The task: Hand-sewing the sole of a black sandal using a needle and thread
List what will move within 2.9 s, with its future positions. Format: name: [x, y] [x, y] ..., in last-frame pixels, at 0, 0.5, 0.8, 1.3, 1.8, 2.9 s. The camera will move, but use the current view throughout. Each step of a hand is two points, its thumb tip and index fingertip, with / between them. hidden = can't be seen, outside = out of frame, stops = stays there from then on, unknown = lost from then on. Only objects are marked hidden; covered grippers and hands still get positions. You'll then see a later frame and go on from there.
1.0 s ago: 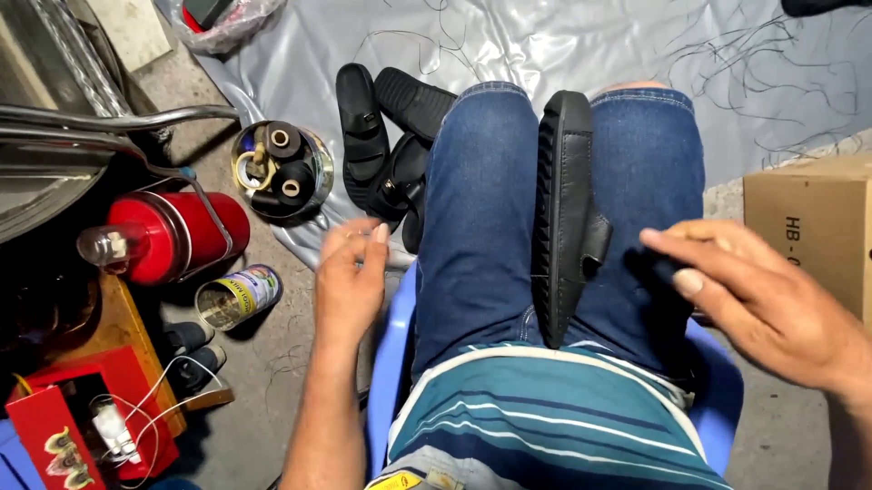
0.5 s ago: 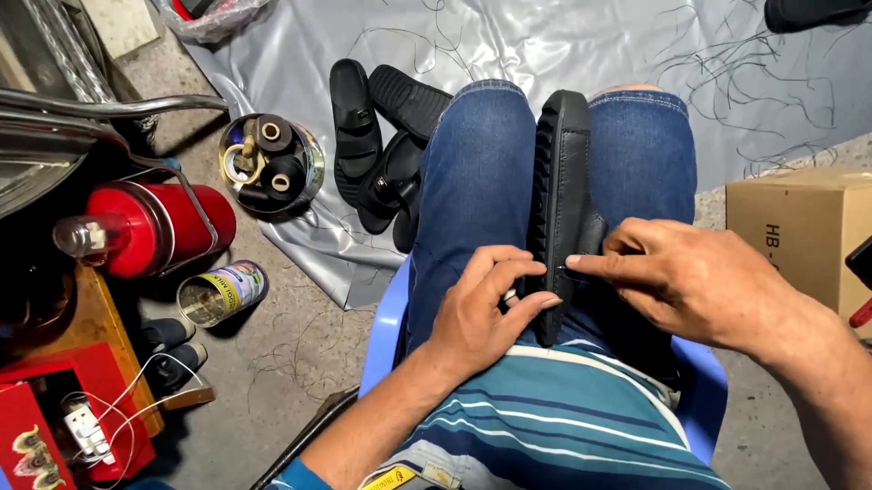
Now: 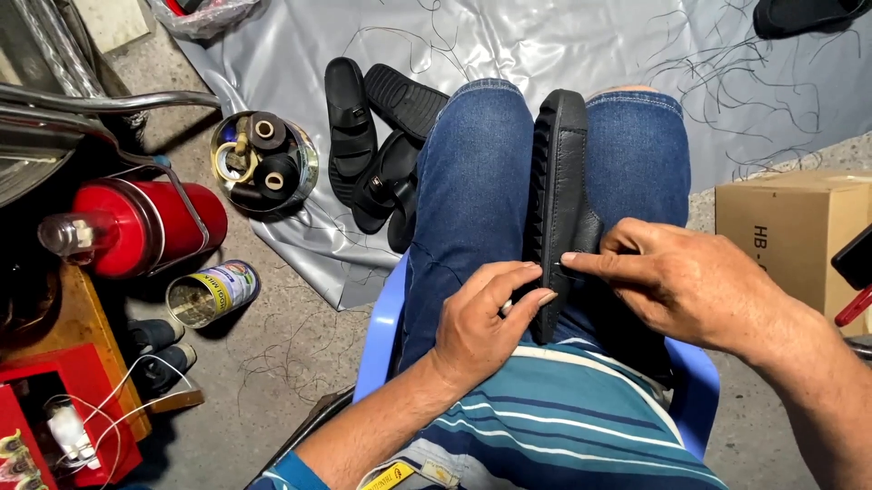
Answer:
left hand: [547, 296]/[538, 270] [555, 301]/[547, 276] [559, 297]/[547, 272] [508, 303]/[526, 298] [515, 295]/[561, 256] [539, 320]/[553, 311]
right hand: [617, 285]/[565, 254] [616, 297]/[578, 261] [586, 270]/[579, 258] [602, 298]/[573, 272] [605, 307]/[571, 266] [672, 274]/[673, 284]

